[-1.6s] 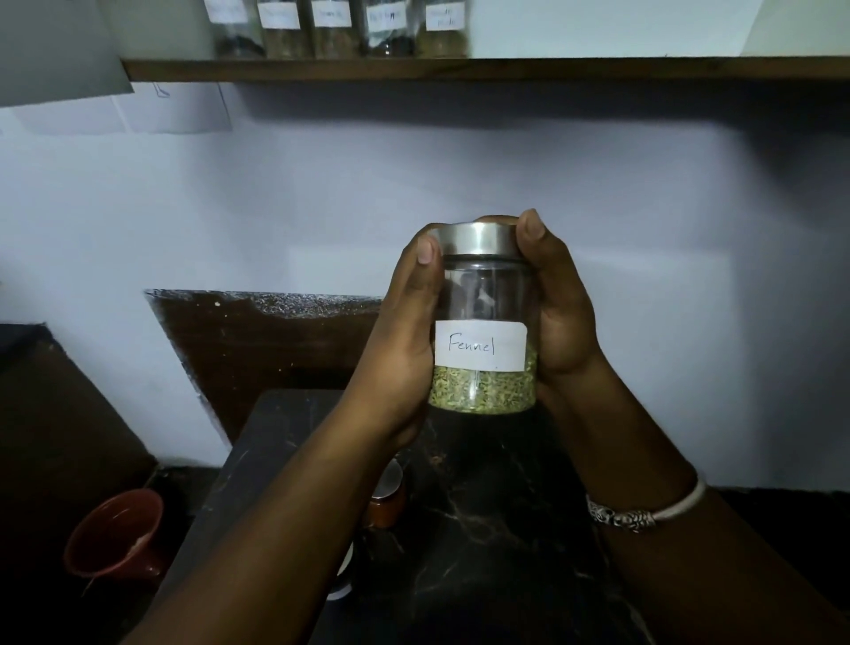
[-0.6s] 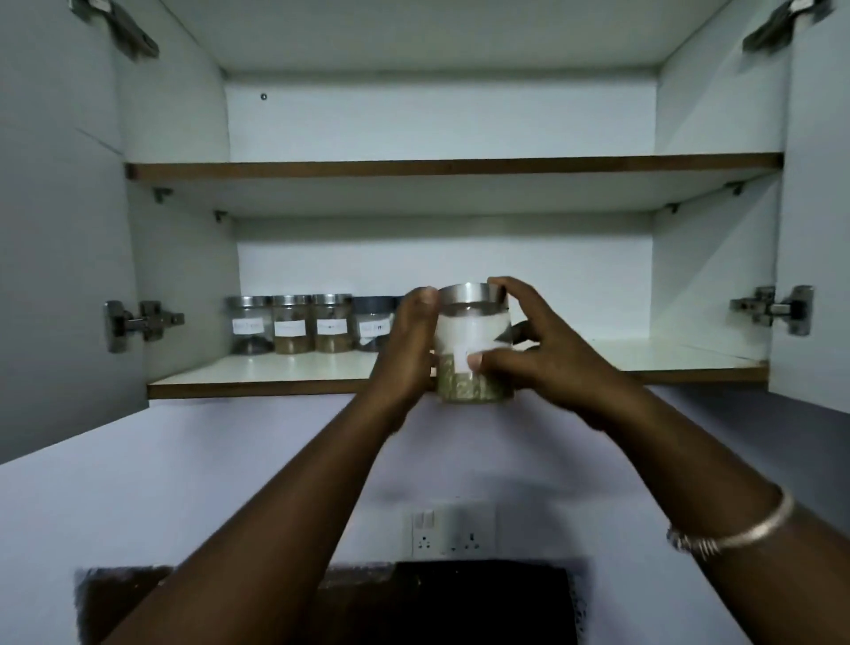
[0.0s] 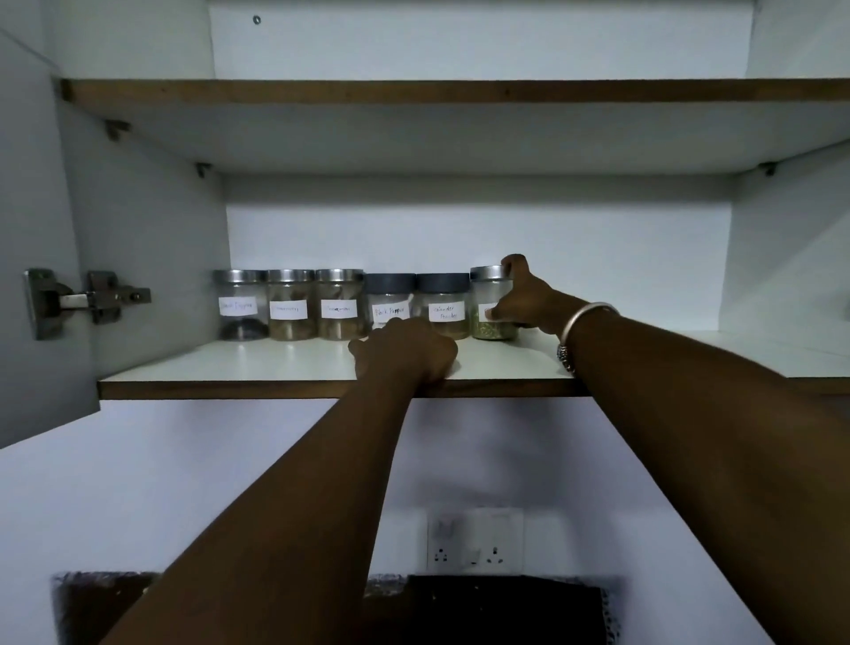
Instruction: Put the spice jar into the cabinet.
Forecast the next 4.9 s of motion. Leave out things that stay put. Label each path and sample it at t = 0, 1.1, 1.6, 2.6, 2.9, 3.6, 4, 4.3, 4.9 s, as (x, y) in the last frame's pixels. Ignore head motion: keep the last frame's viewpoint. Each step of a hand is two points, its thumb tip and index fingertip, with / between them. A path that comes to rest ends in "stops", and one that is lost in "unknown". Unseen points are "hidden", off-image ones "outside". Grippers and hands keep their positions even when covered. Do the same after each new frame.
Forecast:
left hand: (442, 351)/(427, 346) (452, 387)/(468, 369) outside outside outside outside outside outside (541, 628)/(532, 548)
right hand: (490, 318)/(500, 275) (461, 413)/(464, 373) outside outside outside outside unknown

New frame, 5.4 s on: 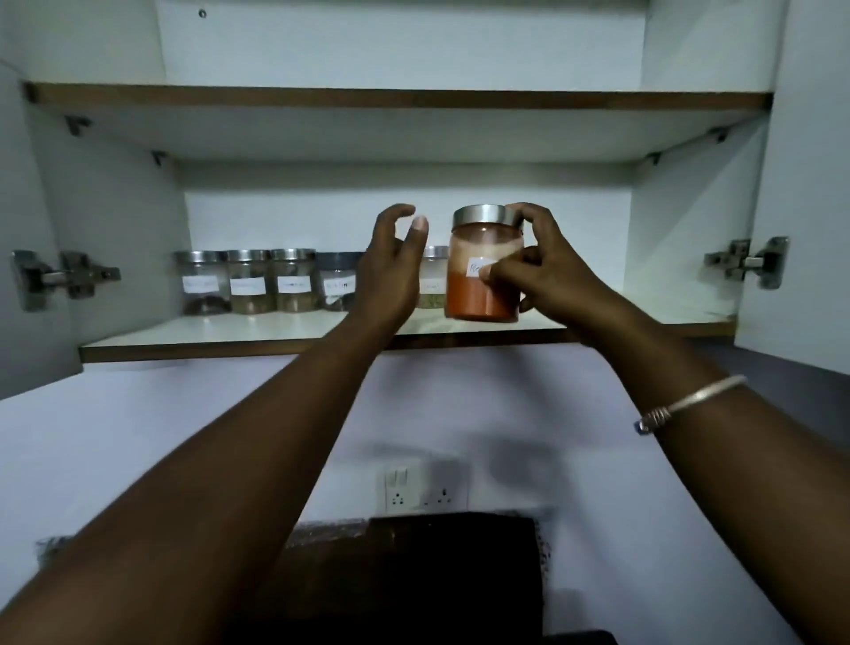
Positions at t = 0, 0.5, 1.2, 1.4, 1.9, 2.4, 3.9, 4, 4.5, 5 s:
red chilli powder jar: (485, 263) (478, 269) (472, 276) stops
cloves jar with silver lid: outside outside outside outside outside outside outside outside (491, 375) (508, 245)
left hand: (426, 223)/(420, 217) (413, 296)/(419, 282) (404, 291)/(407, 287) (400, 292)/(407, 293) (306, 635)/(317, 617) outside outside/(459, 620) (398, 637)/(465, 604) (450, 305)/(481, 307) (423, 305)/(418, 298)
right hand: (486, 270)/(501, 213) (472, 275)/(488, 246) (453, 298)/(465, 287) (432, 318)/(441, 322) outside/(310, 620) outside (469, 611)/(442, 625) (485, 603)/(454, 597) (472, 378)/(518, 296) (493, 253)/(528, 210)

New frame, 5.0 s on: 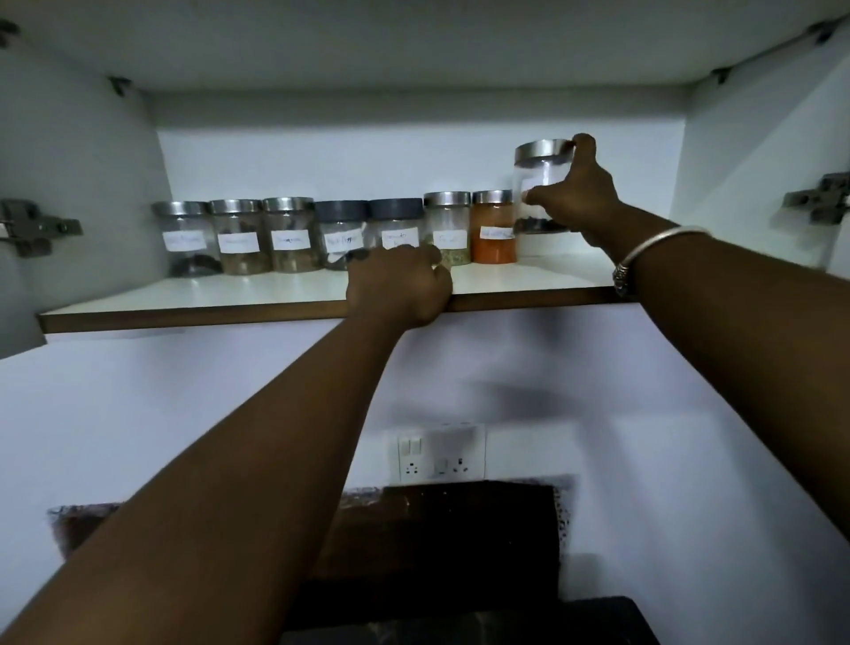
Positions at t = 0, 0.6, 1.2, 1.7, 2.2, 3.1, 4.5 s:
cloves jar with silver lid: (545, 186) (543, 226) stops
garam masala jar with dark lid: outside outside outside outside outside outside (695, 639)
left hand: (442, 261)/(435, 253) (443, 259)/(433, 263) (451, 252)/(444, 252) (313, 509)/(330, 504) outside outside/(343, 620) (518, 330)/(513, 368)
right hand: (525, 197)/(568, 143) (535, 236)/(567, 206) (480, 275)/(500, 277) (359, 529)/(374, 490) outside outside/(391, 574) (523, 531)/(621, 300)

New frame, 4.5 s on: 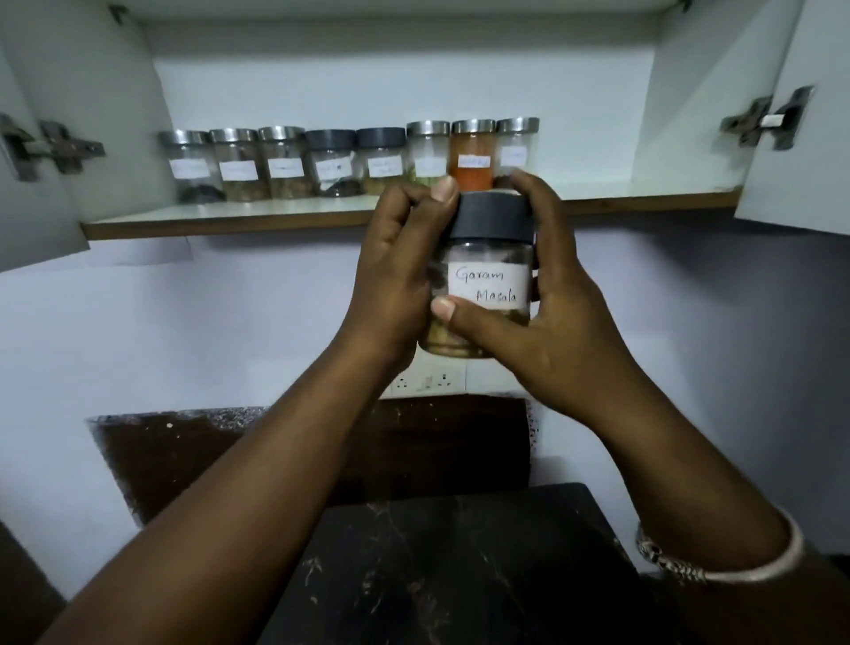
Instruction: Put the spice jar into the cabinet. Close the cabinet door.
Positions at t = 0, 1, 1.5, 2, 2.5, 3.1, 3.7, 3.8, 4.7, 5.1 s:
garam masala jar with dark lid: (481, 275) (560, 149) stops
left hand: (448, 195)/(446, 223) (421, 190)/(410, 204) (423, 186)/(411, 202) (425, 188)/(411, 204) (425, 190)/(410, 204) (423, 193)/(407, 213) (267, 209)/(285, 206) (137, 213)/(160, 203) unknown
right hand: (439, 302)/(512, 169) (544, 163)/(577, 122) (534, 142)/(577, 138) (532, 174)/(561, 162) (428, 167)/(425, 174) (390, 191)/(381, 188) (216, 129)/(233, 185) (71, 120)/(98, 150) unknown

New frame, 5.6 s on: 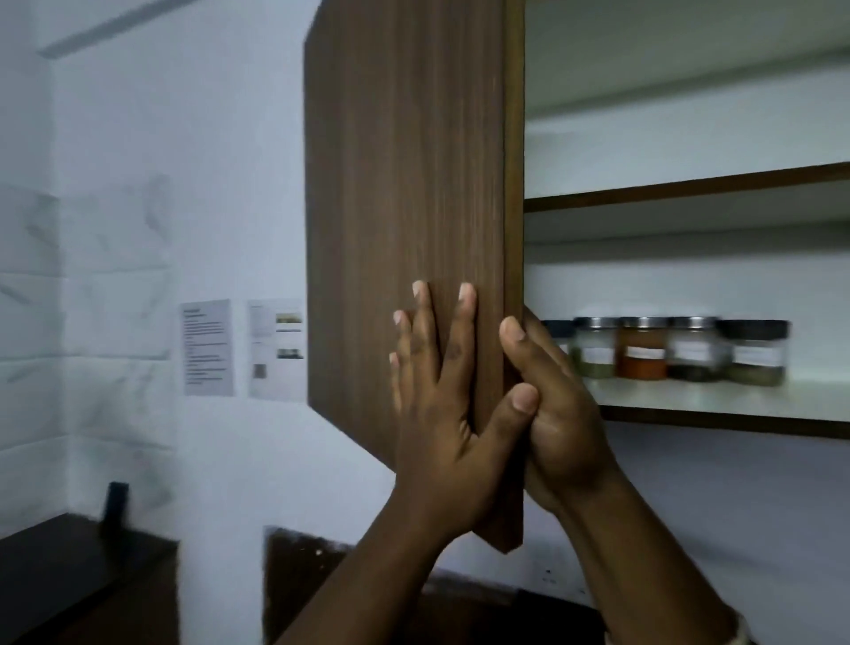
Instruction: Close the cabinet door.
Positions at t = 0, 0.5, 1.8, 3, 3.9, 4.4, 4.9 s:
wooden cabinet door: (409, 233) (445, 218) (436, 217) stops
left hand: (522, 377)/(465, 283) (591, 360)/(565, 307) outside unknown
right hand: (485, 327)/(460, 288) (600, 311)/(580, 321) outside unknown

